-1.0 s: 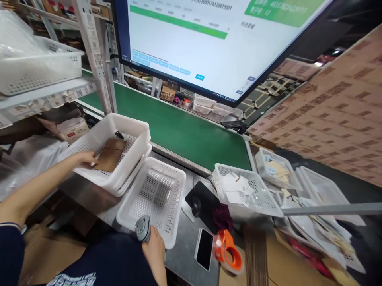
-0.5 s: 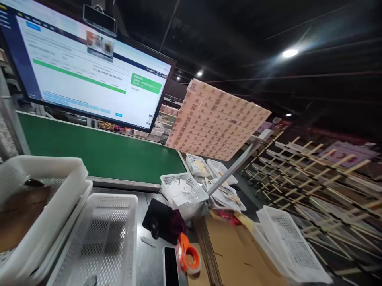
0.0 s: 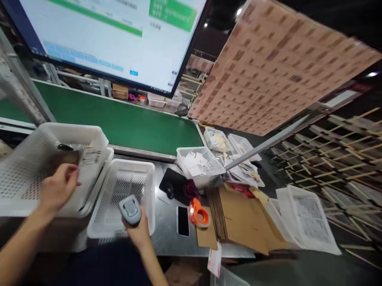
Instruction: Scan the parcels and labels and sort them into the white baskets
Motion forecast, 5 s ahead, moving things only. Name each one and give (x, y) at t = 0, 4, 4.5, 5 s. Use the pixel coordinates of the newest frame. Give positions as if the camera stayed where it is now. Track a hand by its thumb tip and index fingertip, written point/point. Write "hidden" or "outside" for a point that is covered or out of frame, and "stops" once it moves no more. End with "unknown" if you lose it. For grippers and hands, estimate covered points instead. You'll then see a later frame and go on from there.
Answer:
white perforated basket: (51, 167) (130, 180) (128, 191) (128, 191)
left hand: (85, 175)/(83, 175) (127, 214)/(125, 217) (81, 182)/(84, 183) (68, 175)/(69, 177)

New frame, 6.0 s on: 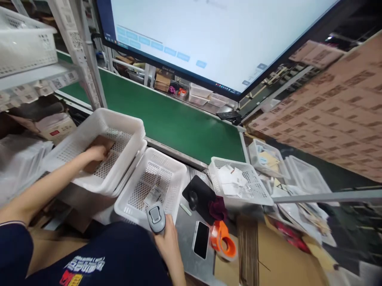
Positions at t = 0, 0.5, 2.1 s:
gray barcode scanner: (156, 218) (135, 192) hidden
clear packet with label: (112, 152) (118, 144) hidden
left hand: (107, 156)/(105, 157) (129, 153)/(120, 153) unknown
right hand: (156, 227)/(155, 222) (147, 209)/(141, 191) unknown

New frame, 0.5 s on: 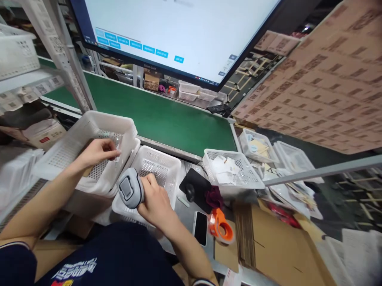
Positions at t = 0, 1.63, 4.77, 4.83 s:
gray barcode scanner: (130, 188) hidden (178, 215) (172, 210)

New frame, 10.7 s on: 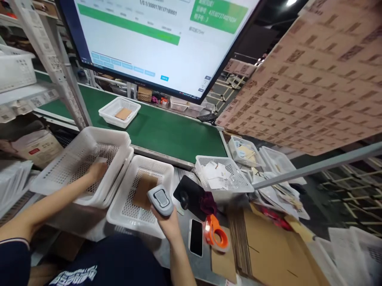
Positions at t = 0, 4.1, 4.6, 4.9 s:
gray barcode scanner: hidden hidden (229, 228) (191, 216)
flat brown cardboard: hidden (89, 150) (143, 178) (143, 178)
clear packet with label: hidden (87, 181) (91, 181) (91, 167)

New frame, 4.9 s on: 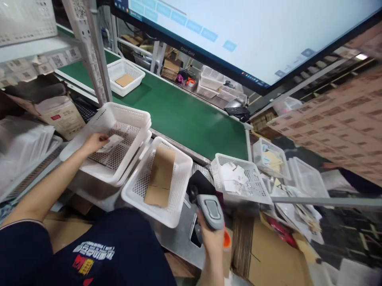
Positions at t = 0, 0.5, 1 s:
gray barcode scanner: (209, 222) (160, 192) (176, 215)
clear packet with label: (110, 144) (156, 157) (156, 185)
left hand: (110, 143)/(107, 144) (153, 157)/(150, 150) (103, 163)/(103, 163)

